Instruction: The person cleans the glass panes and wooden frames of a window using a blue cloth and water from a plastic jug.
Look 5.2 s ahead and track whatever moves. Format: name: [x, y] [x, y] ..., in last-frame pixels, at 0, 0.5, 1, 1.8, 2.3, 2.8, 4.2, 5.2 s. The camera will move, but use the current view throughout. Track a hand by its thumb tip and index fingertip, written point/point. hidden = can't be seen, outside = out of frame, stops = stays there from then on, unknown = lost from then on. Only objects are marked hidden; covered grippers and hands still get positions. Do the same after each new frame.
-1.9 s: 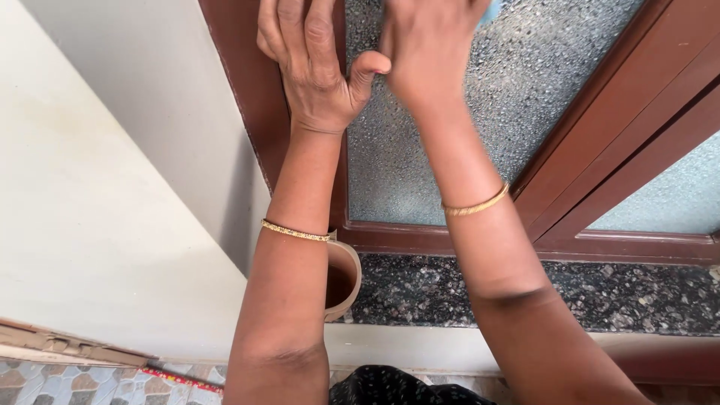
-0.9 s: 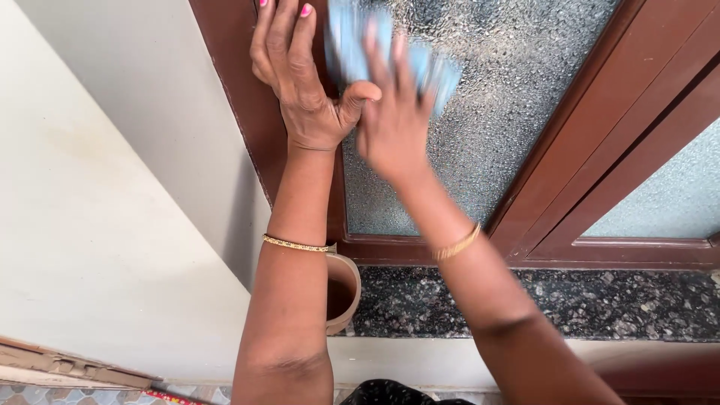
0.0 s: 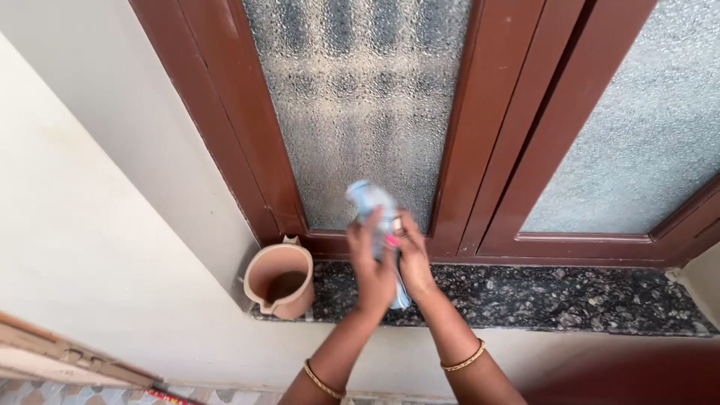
blue cloth: [378, 225] [269, 46] [315, 161] [342, 225] [339, 214] [382, 223] [445, 80] [417, 29]
left hand: [389, 233]/[377, 205] [301, 5]/outside [339, 172]/[317, 155] [341, 210]/[316, 202] [346, 205]/[318, 198] [390, 236]/[380, 214] [453, 87]/[455, 61] [491, 16]/outside
right hand: [397, 226]/[389, 212] [420, 254]/[433, 230] [421, 247]/[432, 222] [424, 242]/[432, 220] [425, 240]/[431, 220] [436, 239]/[437, 221] [436, 242]/[444, 224] [438, 244]/[448, 223]

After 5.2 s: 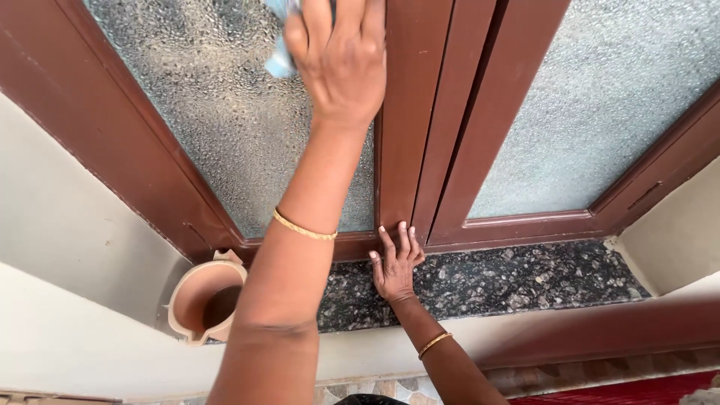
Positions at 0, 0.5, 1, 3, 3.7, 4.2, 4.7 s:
blue cloth: [283, 39] [345, 175] [272, 10] [265, 56] [273, 134] [278, 175] [188, 66]
left hand: [365, 19]/outside [366, 186]/[372, 171] outside/[360, 9] [287, 80]/[293, 47] unknown
right hand: [374, 252]/[383, 229] [374, 252]/[383, 230] [375, 253]/[385, 231] [381, 144]/[400, 105] stops

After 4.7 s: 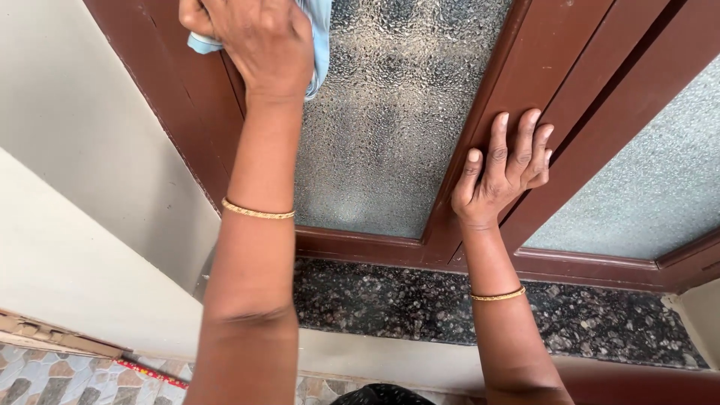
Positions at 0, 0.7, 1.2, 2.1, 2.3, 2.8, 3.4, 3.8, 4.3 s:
blue cloth: [304, 34] [284, 84] outside outside outside [398, 10] [432, 119] [401, 217] [402, 48]
left hand: outside [298, 101]/[293, 50] outside unknown
right hand: [476, 150]/[505, 114] [478, 150]/[502, 117] [480, 151]/[501, 119] [487, 147]/[506, 118] [489, 150]/[507, 120] [493, 147]/[513, 117] [490, 154]/[505, 124] stops

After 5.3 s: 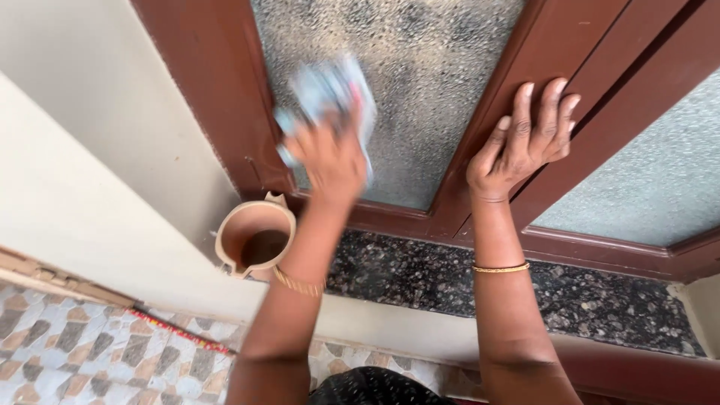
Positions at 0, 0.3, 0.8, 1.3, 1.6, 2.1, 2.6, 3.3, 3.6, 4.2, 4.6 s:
blue cloth: [324, 107] [281, 62] [314, 185] [380, 241] [360, 248] [332, 22] [308, 121] [385, 56] [314, 120] [334, 196] [409, 218]
left hand: [354, 138]/[357, 101] [301, 66]/[277, 23] [327, 188]/[312, 174] [359, 201]/[360, 205] [335, 199]/[338, 202] [254, 187]/[267, 159] [225, 186]/[251, 166] [233, 194]/[260, 180] [236, 196]/[261, 182] [288, 190]/[306, 175] [281, 187]/[300, 172]
right hand: [509, 120]/[528, 85] [511, 120]/[532, 85] [512, 118]/[530, 83] [417, 204]/[440, 164] [356, 254]/[369, 210] [345, 73]/[328, 15] [317, 140]/[292, 108] [383, 75]/[359, 34] [334, 144]/[312, 109] [345, 215]/[323, 194] [416, 243]/[399, 211]

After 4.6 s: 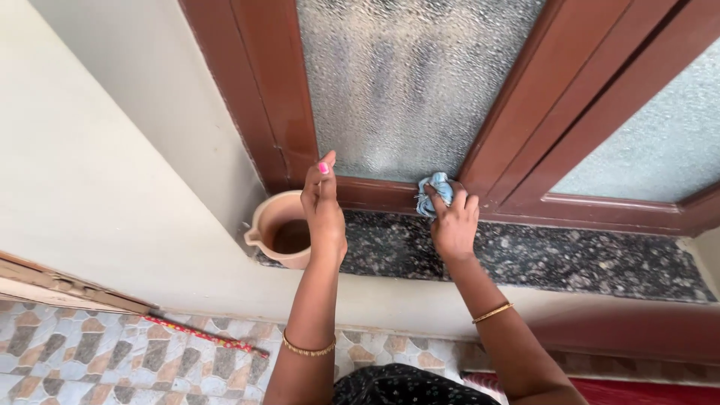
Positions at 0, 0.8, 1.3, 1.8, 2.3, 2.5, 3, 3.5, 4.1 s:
blue cloth: [434, 194] [379, 169] [396, 141] [398, 90] [366, 98] [339, 137] outside [312, 39] outside
left hand: [322, 166]/[333, 154] [311, 176]/[310, 163] [344, 169]/[342, 152] [344, 163]/[339, 144] [331, 163]/[326, 143] [328, 163]/[325, 145] [339, 150]/[334, 128] [341, 153]/[336, 132] [344, 145]/[339, 120]
right hand: [441, 218]/[424, 187] [397, 178]/[370, 160] [400, 164]/[384, 135] [421, 118]/[396, 89] [382, 130]/[362, 95] [343, 165]/[327, 147] outside [353, 75]/[309, 14] outside

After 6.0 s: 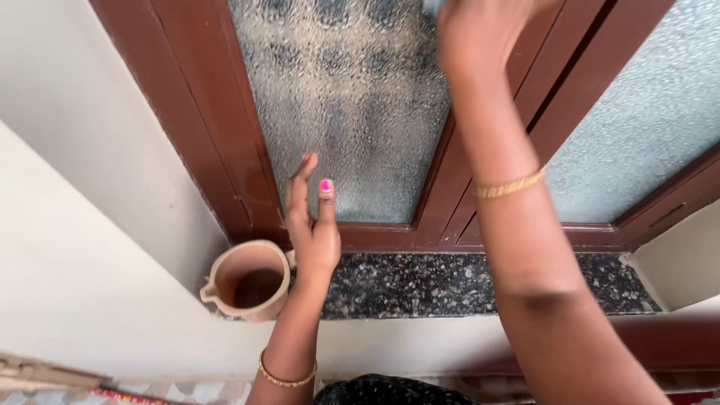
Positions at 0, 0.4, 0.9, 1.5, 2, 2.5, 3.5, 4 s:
blue cloth: [433, 7] [388, 186] [390, 112] [354, 188] [362, 179] [329, 211] [395, 227] [422, 95]
left hand: [327, 181]/[314, 155] [332, 200]/[318, 176] [320, 211]/[305, 186] [298, 220]/[284, 199] [300, 221]/[286, 198] [276, 226]/[264, 206] [339, 207]/[325, 186] [343, 202]/[330, 180]
right hand: [460, 15]/outside [394, 208]/[374, 183] [409, 131]/[385, 105] [365, 207]/[339, 186] [382, 194]/[359, 179] [344, 225]/[322, 205] [413, 246]/[397, 226] [429, 143]/[413, 89]

